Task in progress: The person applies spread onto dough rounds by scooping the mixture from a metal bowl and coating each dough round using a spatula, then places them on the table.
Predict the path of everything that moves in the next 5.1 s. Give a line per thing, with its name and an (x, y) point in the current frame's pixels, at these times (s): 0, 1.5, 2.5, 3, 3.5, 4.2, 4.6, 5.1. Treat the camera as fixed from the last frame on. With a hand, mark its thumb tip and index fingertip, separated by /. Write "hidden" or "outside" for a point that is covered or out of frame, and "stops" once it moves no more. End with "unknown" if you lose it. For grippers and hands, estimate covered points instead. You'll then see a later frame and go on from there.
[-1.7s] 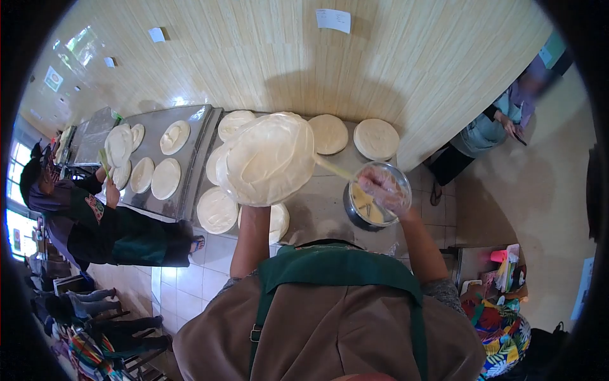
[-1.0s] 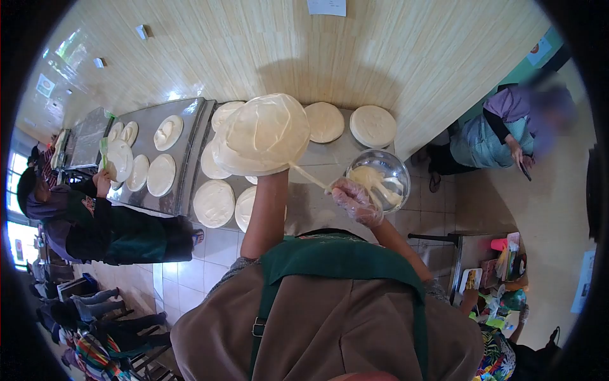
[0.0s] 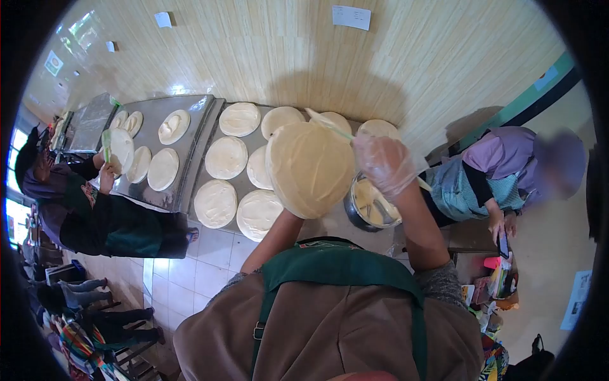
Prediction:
green spatula: (341, 131) (321, 136) (318, 183) (322, 133) (339, 164) (403, 215) (401, 207) (415, 211)
dough round: hidden hidden (260, 158) hidden hidden (316, 186) (318, 179) (317, 178)
right hand: (358, 145)/(368, 149) (339, 153)/(348, 155) (339, 193)/(344, 188) (344, 151)/(349, 146) (357, 194)/(353, 194) (406, 235)/(396, 237) (407, 228)/(400, 232) (419, 231)/(411, 233)

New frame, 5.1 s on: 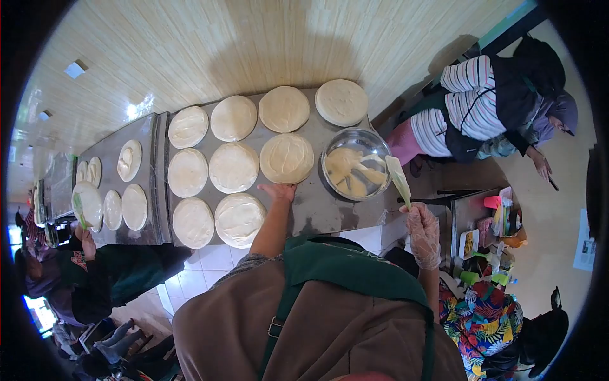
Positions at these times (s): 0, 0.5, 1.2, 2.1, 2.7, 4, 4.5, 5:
green spatula: (402, 187) (424, 195) (441, 217) (371, 178) (358, 172) (370, 162) (384, 161) (367, 175)
dough round: (342, 102) (342, 102) (346, 100) (303, 218) (302, 215) (303, 214) (342, 170) (306, 157)
left hand: (255, 185)/(279, 169) (300, 153)/(285, 157) (338, 110)/(324, 111) (289, 231)/(284, 230) (309, 176)/(322, 172) (305, 225)/(294, 220) (289, 189)/(318, 158) (283, 160)/(304, 137)
right hand: (412, 211)/(403, 214) (431, 215)/(422, 218) (447, 234)/(439, 237) (387, 190)/(382, 185) (361, 179)/(361, 170) (382, 176)/(375, 168) (404, 176)/(393, 167) (385, 192)/(374, 172)

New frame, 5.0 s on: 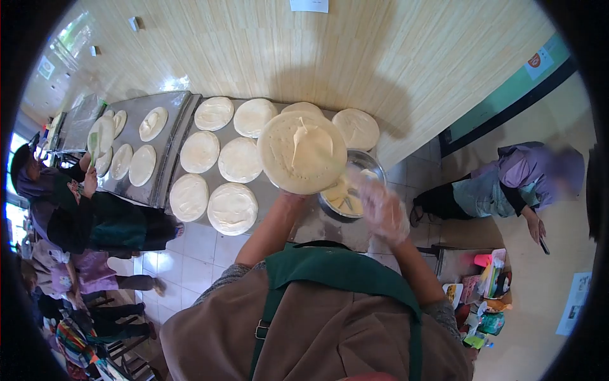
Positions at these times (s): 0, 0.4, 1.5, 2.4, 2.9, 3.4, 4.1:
green spatula: (348, 173) (298, 127) (263, 135) (219, 168) (241, 153) (225, 172) (243, 130)
dough round: (303, 152) (263, 144) (233, 149) (240, 153) (245, 156) (240, 157) (212, 166)
left hand: (283, 150)/(307, 137) (246, 142)/(267, 125) (216, 142)/(231, 127) unknown
right hand: (363, 194)/(354, 169) (318, 170)/(310, 145) (294, 166)/(282, 144) (264, 185)/(239, 161) (272, 175)/(259, 160) (265, 188)/(240, 169) (278, 156)/(261, 134)

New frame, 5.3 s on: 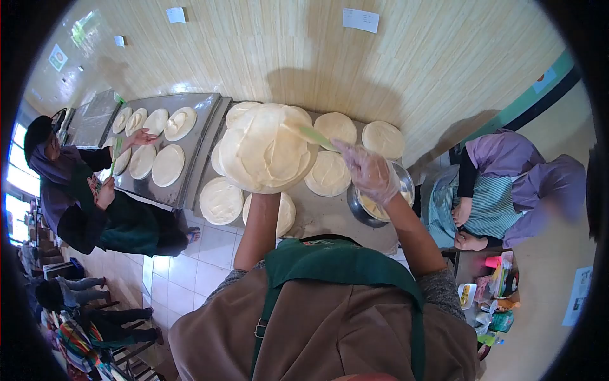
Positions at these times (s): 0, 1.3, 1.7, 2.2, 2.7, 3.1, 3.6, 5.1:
green spatula: (319, 139) (270, 167) (279, 168) (274, 129) (283, 143) (306, 118) (316, 120) (345, 149)
right hand: (348, 162)/(338, 147) (301, 176)/(288, 164) (321, 169)/(300, 159) (315, 140)/(294, 126) (322, 159)/(304, 140) (342, 127)/(330, 116) (337, 137)/(332, 126) (374, 175)/(367, 155)

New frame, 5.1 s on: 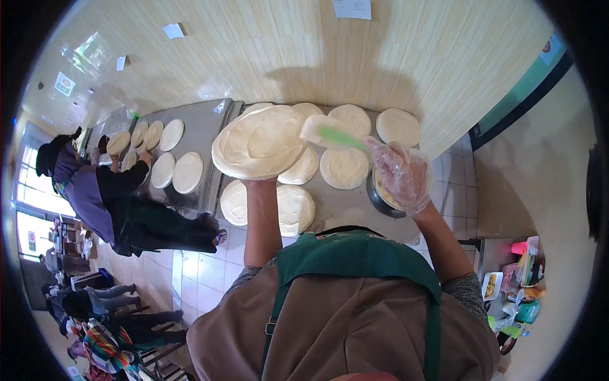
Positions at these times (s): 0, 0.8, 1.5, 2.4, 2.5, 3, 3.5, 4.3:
green spatula: (343, 138) (349, 149) (329, 119) (318, 142) (309, 172) (343, 125) (381, 158) (455, 232)
dough round: hidden hidden hidden (276, 127) (271, 127) (284, 144) (295, 160) (338, 224)
right hand: (376, 162)/(364, 141) (384, 153)/(379, 147) (347, 141)/(351, 139) (346, 164)/(349, 156) (341, 184)/(344, 176) (367, 144)/(372, 144) (390, 180)/(380, 191) (454, 252)/(444, 260)

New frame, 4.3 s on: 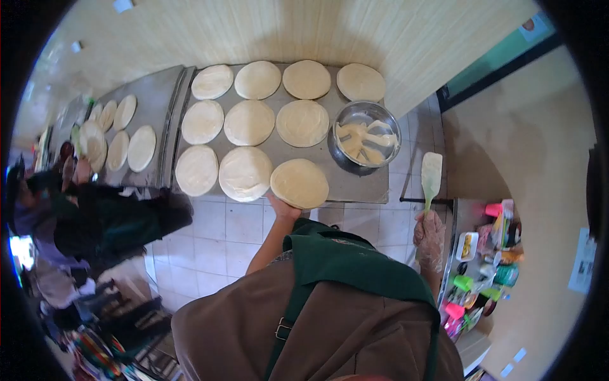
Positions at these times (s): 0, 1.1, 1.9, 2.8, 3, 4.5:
green spatula: (430, 189) (401, 147) (397, 180) (402, 182) (398, 189) (359, 183)
metal bowl of spread: (364, 136) (364, 137) (365, 170) (368, 170) (367, 176) (366, 179)
dough round: (299, 184) (318, 171) stops
dough round: (361, 83) (361, 83) (361, 83) (364, 109) (366, 118) (363, 123)
left hand: (268, 187)/(290, 175) (287, 187)/(298, 184) (354, 103)/(352, 106) (358, 116)/(341, 119) (361, 128)/(349, 132) (339, 156)/(337, 156)
right hand: (431, 211)/(419, 219) (395, 156)/(395, 160) (396, 190)/(397, 191) (394, 193)/(396, 199) (391, 202)/(393, 208) (372, 197)/(370, 191)

